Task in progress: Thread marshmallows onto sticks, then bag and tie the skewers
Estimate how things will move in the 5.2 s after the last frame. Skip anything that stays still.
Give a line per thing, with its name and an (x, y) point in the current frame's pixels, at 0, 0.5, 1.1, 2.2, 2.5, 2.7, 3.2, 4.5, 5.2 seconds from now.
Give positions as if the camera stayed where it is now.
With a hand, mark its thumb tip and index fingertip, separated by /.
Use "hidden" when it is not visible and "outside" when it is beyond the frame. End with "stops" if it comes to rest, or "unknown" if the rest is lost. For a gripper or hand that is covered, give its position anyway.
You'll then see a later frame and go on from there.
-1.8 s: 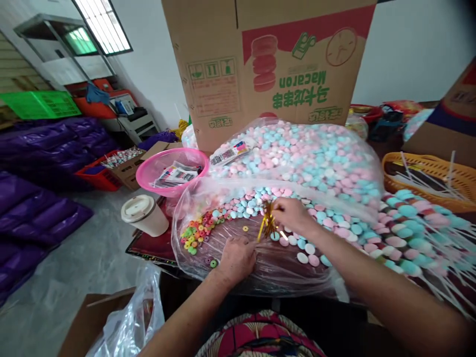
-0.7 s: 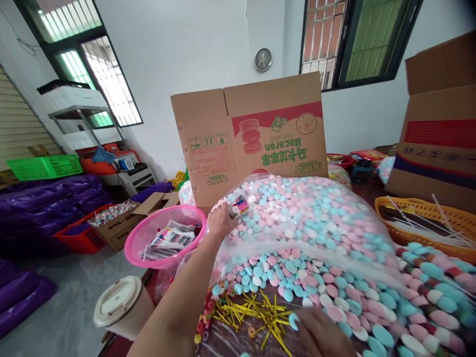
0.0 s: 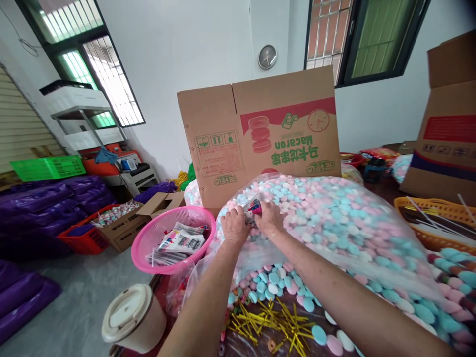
thin stack of printed wrappers: hidden hidden (304, 185) outside outside outside outside stops
clear printed wrapper: hidden hidden hidden hidden hidden hidden outside (398, 346) outside
left hand: (248, 224)/(240, 212) (248, 224)/(240, 210) (254, 215)/(244, 207) outside/(320, 356) outside outside outside outside outside
right hand: (257, 213)/(260, 205) (259, 215)/(257, 210) (299, 190)/(300, 192) unknown

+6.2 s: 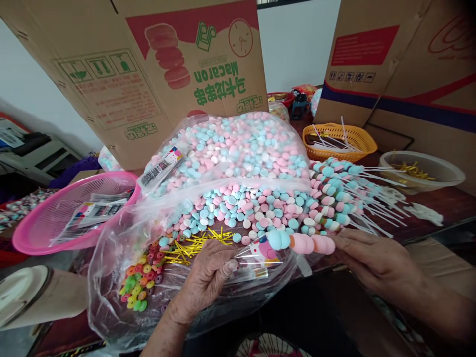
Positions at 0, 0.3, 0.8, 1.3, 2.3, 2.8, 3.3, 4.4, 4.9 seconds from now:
clear printed wrapper: (251, 255) (255, 267) (247, 257) (250, 252) (249, 255) (250, 261) (252, 254) (264, 257) (256, 250)
pastel marshmallow skewer: (301, 243) (299, 261) (293, 247) (292, 238) (291, 221) (299, 259) (298, 247) (268, 220) (304, 244)
left hand: (232, 263)/(242, 263) (241, 264)/(244, 273) (232, 258)/(237, 260) (236, 259)/(246, 255) (230, 265)/(238, 264) (233, 260)/(240, 267) (236, 259)/(242, 262) (246, 265)/(255, 260) (237, 259)/(247, 252)
right hand: (336, 251)/(315, 246) (347, 251)/(320, 247) (334, 251)/(311, 246) unknown

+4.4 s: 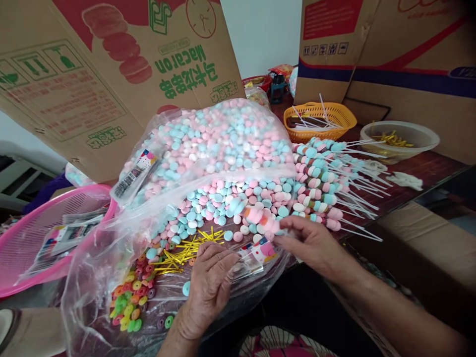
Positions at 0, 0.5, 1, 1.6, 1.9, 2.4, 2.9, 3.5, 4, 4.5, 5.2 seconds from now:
clear printed wrapper: (253, 256) (245, 250) (250, 263) (248, 252) (248, 259) (248, 265) (254, 266) (260, 273) (252, 265) (244, 259) (244, 262)
pastel marshmallow skewer: (255, 215) (293, 235) (306, 261) (299, 238) (300, 250) (305, 263) (297, 260) (280, 271) (268, 257) (258, 260) (259, 264)
left hand: (235, 268)/(244, 261) (226, 263)/(234, 254) (233, 267)/(243, 263) (230, 265)/(238, 267) (233, 262)/(238, 271) (234, 263)/(240, 271) (239, 266)/(248, 271) (281, 298)/(270, 280) (266, 260)/(259, 247) (244, 267)/(242, 257) (260, 271)/(255, 239)
right hand: (277, 238)/(276, 240) (337, 240)/(324, 237) (349, 247)/(338, 252) (347, 240)/(334, 240) (351, 251)/(336, 248) (347, 254)/(334, 261) (332, 253)/(329, 261) (308, 263)/(311, 272) (287, 256)/(290, 266) (296, 257)/(283, 263) (272, 259)/(268, 266)

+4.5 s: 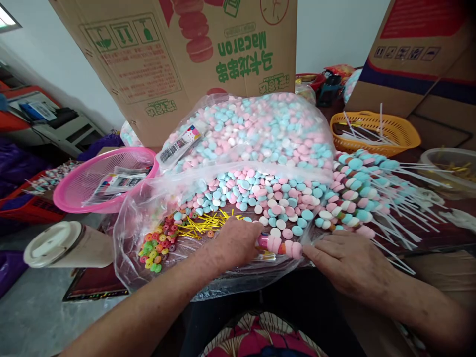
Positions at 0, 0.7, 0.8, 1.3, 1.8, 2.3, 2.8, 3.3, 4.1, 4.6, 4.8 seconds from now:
clear printed wrapper: (262, 242) (263, 243) (263, 244) (256, 245) (255, 246) (254, 243) (254, 252) (252, 263) (218, 306) (225, 280) (224, 282)
pastel marshmallow skewer: (278, 245) (276, 250) (272, 245) (260, 244) (256, 247) (254, 243) (251, 253) (249, 269) (218, 306) (225, 280) (224, 282)
left hand: (261, 248)/(259, 240) (276, 256)/(277, 227) (274, 271)/(277, 230) (264, 257)/(259, 246) (258, 253)/(248, 245) (265, 248)/(257, 243) (264, 261)/(260, 244) (248, 253)/(248, 276) (245, 279)/(237, 297) (223, 287)/(220, 295) (211, 283)/(211, 289)
right hand: (319, 252)/(303, 255) (292, 248)/(284, 254) (296, 249)/(288, 255) (288, 247)/(290, 259) (280, 254)/(287, 269) (271, 240)/(270, 249) (266, 232)/(282, 252) (259, 233)/(271, 252) (248, 274)/(234, 265) (233, 281)/(235, 292) (226, 263)/(229, 276)

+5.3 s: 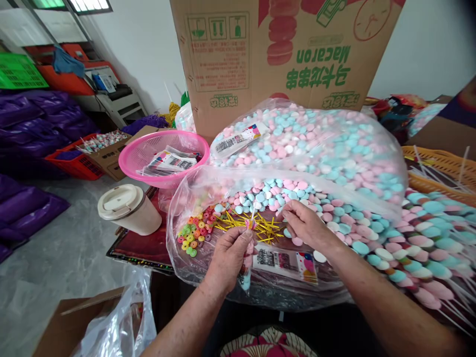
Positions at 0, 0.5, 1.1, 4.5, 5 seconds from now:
clear printed wrapper: (247, 260) (245, 264) (283, 281) hidden hidden
pastel marshmallow skewer: (247, 260) (245, 264) (283, 281) hidden hidden
left hand: (252, 231)/(249, 246) (251, 235)/(247, 251) (292, 249)/(288, 266) (285, 262)/(282, 257) (296, 249)/(290, 249)
right hand: (284, 213)/(280, 220) (273, 216)/(272, 221) (291, 246)/(276, 219) outside (398, 302)/(390, 309)

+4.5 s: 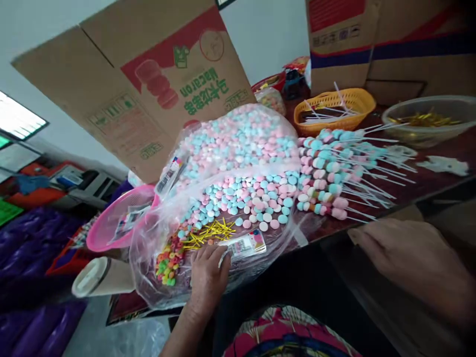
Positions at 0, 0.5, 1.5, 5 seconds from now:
thin stack of printed wrappers: (242, 245) (249, 244) (256, 243) (256, 243)
clear printed wrapper: hidden hidden (253, 226) (268, 240)
left hand: (227, 253)/(228, 249) (247, 235)/(245, 238) (249, 218)/(252, 222) (285, 255)/(273, 244)
right hand: (343, 227)/(354, 237) (306, 235)/(310, 242) (253, 219)/(255, 219) (317, 226)/(311, 233)

